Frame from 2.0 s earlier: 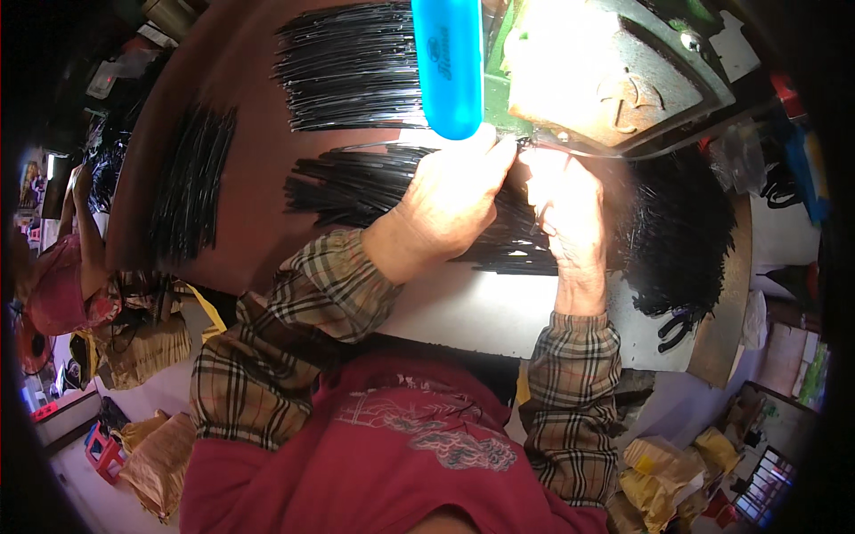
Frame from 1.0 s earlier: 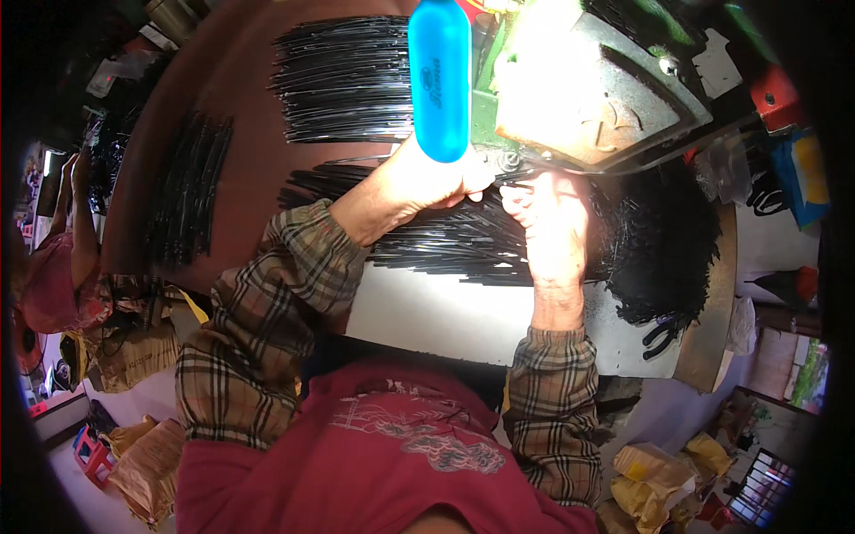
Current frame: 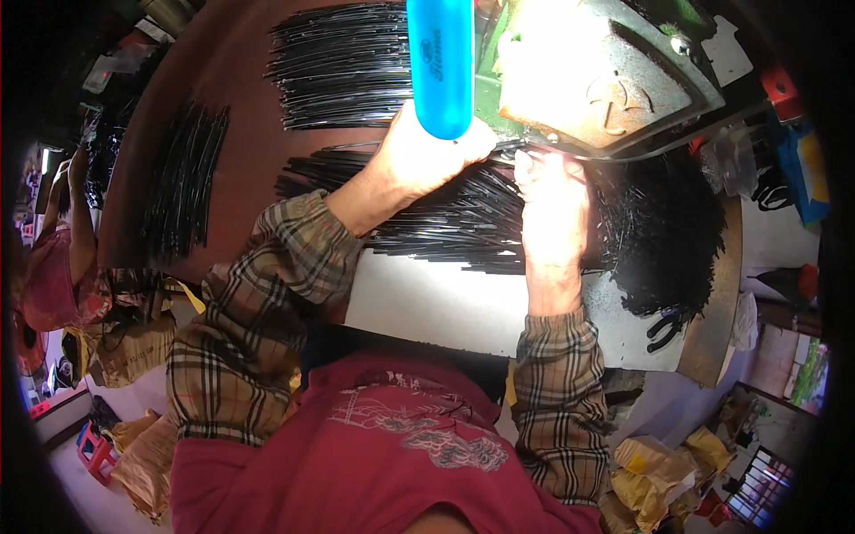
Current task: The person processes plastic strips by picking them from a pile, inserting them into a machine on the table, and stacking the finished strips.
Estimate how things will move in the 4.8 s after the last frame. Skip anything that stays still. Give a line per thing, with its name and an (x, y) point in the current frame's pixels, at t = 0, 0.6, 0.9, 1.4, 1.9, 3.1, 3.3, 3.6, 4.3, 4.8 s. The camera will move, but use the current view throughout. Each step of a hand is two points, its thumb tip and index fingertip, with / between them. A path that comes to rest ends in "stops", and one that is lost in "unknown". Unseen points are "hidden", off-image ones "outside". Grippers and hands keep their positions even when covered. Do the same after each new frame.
black ribbed strip assembly: (494, 151) (496, 157) (496, 154) (498, 158) (412, 170) (462, 222) (456, 218) (456, 224) (472, 221) (471, 223)
thin black rod: hidden hidden hidden hidden (501, 282) (513, 250) (488, 240) (486, 244) (500, 251) (496, 251)
left hand: (492, 147)/(484, 144) (499, 128)/(499, 140) (489, 123)/(499, 130) (488, 120)/(493, 134) (432, 196)/(432, 187) (491, 192)/(495, 159) (493, 191)/(496, 159) (493, 193)/(500, 173) (512, 178)/(518, 162) (508, 193)/(515, 179)
right hand: (548, 155)/(546, 157) (561, 153)/(557, 148) (562, 152)/(556, 149) (562, 158)/(556, 149) (514, 288)/(518, 277) (515, 184)/(511, 180) (502, 174)/(497, 174) (506, 177)/(498, 175) (532, 162)/(515, 161) (536, 184)/(511, 156)

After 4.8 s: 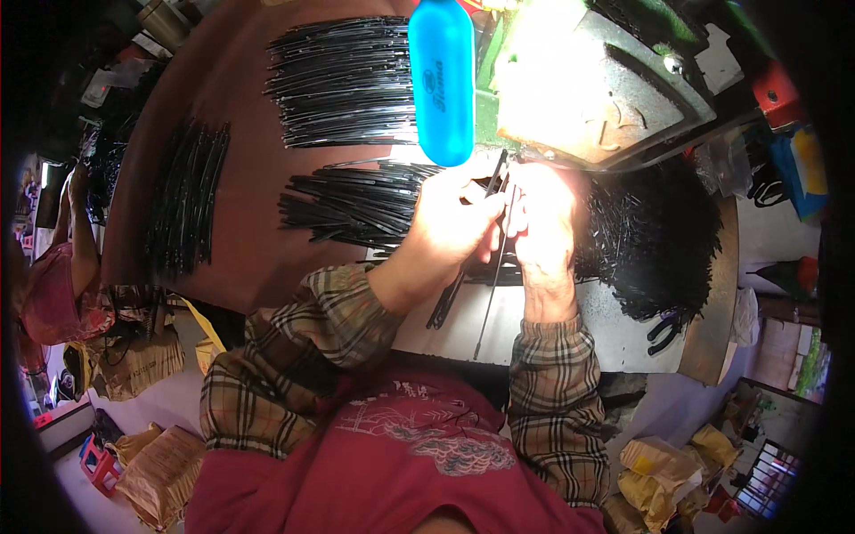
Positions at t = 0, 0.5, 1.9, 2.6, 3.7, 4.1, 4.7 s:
black ribbed strip assembly: (472, 238) (460, 224) (479, 223) (458, 212) hidden hidden hidden
thin black rod: (497, 264) (491, 241) (490, 265) (464, 227) hidden hidden hidden
left hand: (508, 207)/(514, 192) (469, 240)/(464, 237) (489, 231)/(501, 229) (460, 240)/(460, 245) (458, 304)/(469, 296) (485, 303)/(511, 289) (493, 294)/(505, 290)
right hand: (535, 196)/(509, 169) (524, 174)/(512, 179) (528, 178)/(511, 171) (509, 199)/(503, 200) (578, 282)/(583, 281) (597, 266)/(604, 266) (584, 281)/(582, 277)

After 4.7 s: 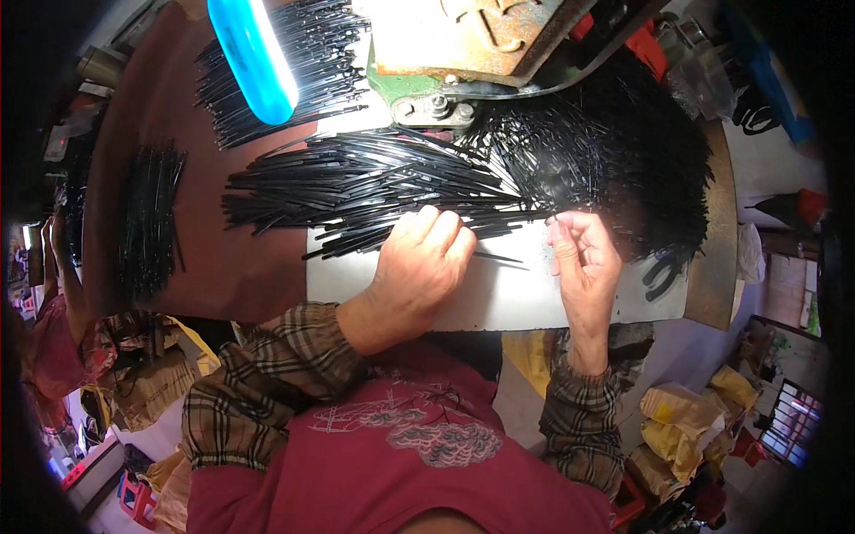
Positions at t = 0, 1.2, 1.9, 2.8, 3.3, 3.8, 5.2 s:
black ribbed strip assembly: (478, 255) (400, 129) (412, 119) (436, 128) (460, 167) (468, 192) (452, 184)
left hand: (451, 256)/(462, 250) (396, 146)/(403, 121) (398, 134)/(423, 99) (406, 138)/(411, 129) (434, 161)/(448, 154) (327, 122)/(329, 111) (410, 144)/(402, 123)
right hand: (555, 227)/(553, 222) (453, 140)/(444, 140) (465, 118)/(456, 115) (451, 138)/(444, 136) (488, 155)/(480, 156) (475, 155)/(467, 151) (461, 133)/(445, 128)

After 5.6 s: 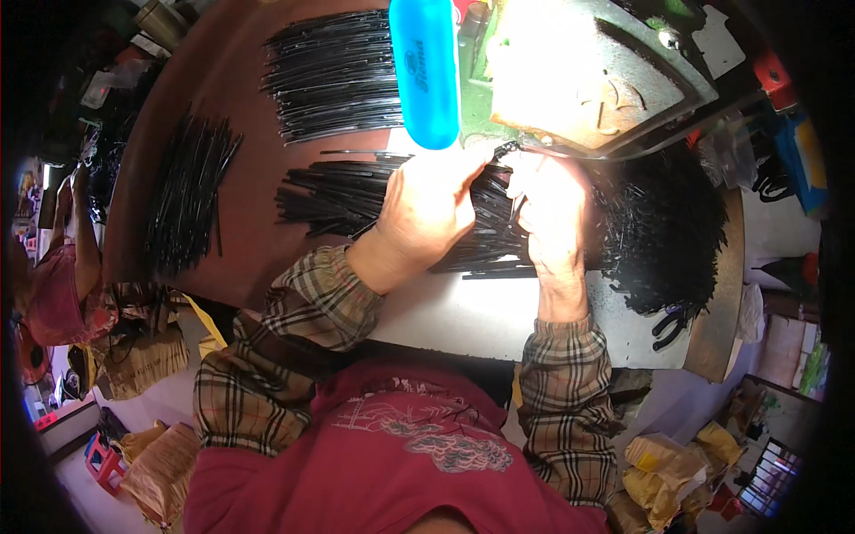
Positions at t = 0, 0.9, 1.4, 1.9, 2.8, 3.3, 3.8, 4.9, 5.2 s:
black ribbed strip assembly: (513, 207) (508, 169) (484, 165) (495, 166) (504, 163) (500, 163) (516, 159) (462, 246) (449, 235)
thin black rod: hidden hidden hidden hidden hidden hidden hidden (616, 282) (618, 361)
left hand: (468, 182)/(489, 153) (478, 206)/(498, 154) (463, 171)/(466, 166) (484, 152)/(485, 151) (488, 132)/(478, 149) (489, 132)/(483, 148) (466, 125)/(471, 125) (487, 221)/(488, 189) (483, 207)/(483, 180)
right hand: (532, 168)/(518, 163) (530, 170)/(520, 174) (547, 167)/(536, 169) (547, 167)/(543, 170) (565, 162)/(563, 159) (566, 163)/(563, 157) (565, 166)/(561, 159) (634, 288)/(629, 281) (499, 443)/(458, 434)

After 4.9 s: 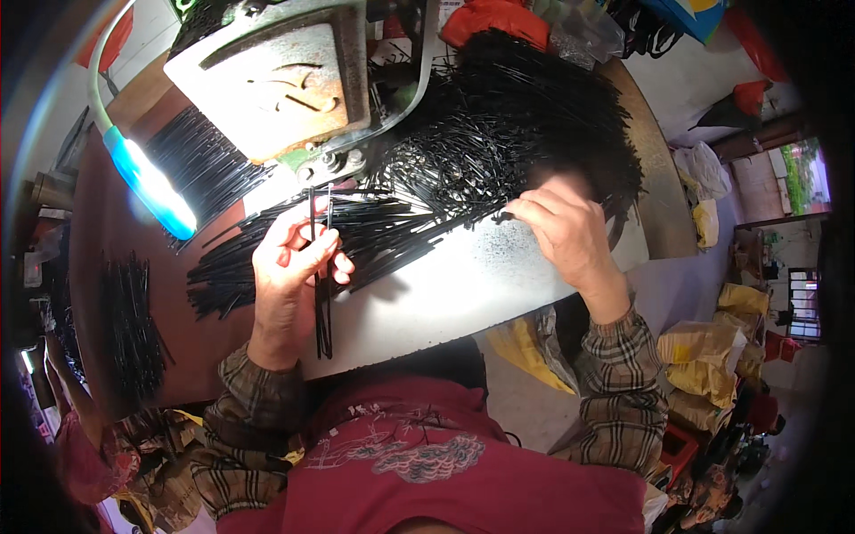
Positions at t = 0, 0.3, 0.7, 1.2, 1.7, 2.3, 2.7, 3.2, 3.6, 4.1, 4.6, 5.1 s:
black ribbed strip assembly: (322, 267) (308, 264) (316, 260) (313, 258) (315, 257) (321, 241) (316, 252) (311, 238) (320, 221) (320, 222) (319, 233) (321, 235)
thin black rod: (500, 214) (461, 308) (394, 279) (356, 263) (348, 268) (357, 258) (362, 261) (339, 263) (339, 256) (339, 256) (347, 268) (365, 263)
left hand: (327, 235)/(323, 204) (319, 224)/(316, 200) (325, 213)/(325, 185) (325, 212)/(326, 196) (329, 208)/(333, 193) (332, 186)/(332, 162) (324, 210)/(327, 188) (323, 251)/(325, 247) (332, 236)/(338, 228) (332, 228)/(341, 224) (331, 231)/(340, 228) (326, 222)/(343, 221)
right hand: (524, 209)/(511, 206) (368, 439)/(287, 441) (378, 350)/(335, 322) (339, 192)/(335, 193) (335, 189)/(334, 190) (342, 164)/(332, 173) (349, 163)/(335, 176) (338, 167)/(330, 179) (340, 168)/(334, 173) (338, 164)/(331, 164) (339, 163)/(334, 167) (339, 163)/(334, 175)

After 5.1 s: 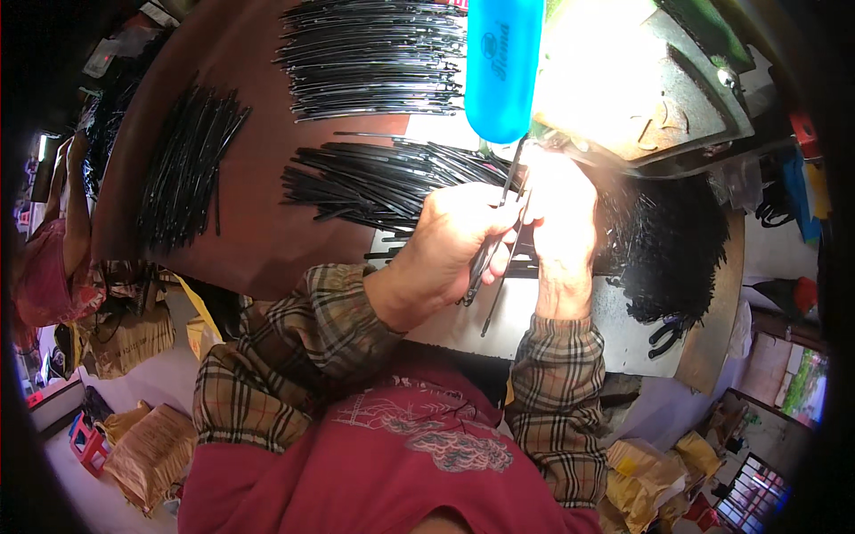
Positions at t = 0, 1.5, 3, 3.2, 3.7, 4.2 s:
black plastic strip: hidden hidden (499, 271) (490, 274) (472, 284) (473, 269)
left hand: (514, 210)/(524, 218) (417, 286)/(425, 263) (491, 290)/(481, 279) (485, 291)/(478, 277) (473, 289)/(472, 273) (470, 261)/(471, 262)
right hand: (541, 161)/(527, 166) (517, 279)/(521, 274) (531, 275)/(527, 263) (526, 282)/(521, 267) (530, 289)/(528, 277) (511, 263)/(529, 231)

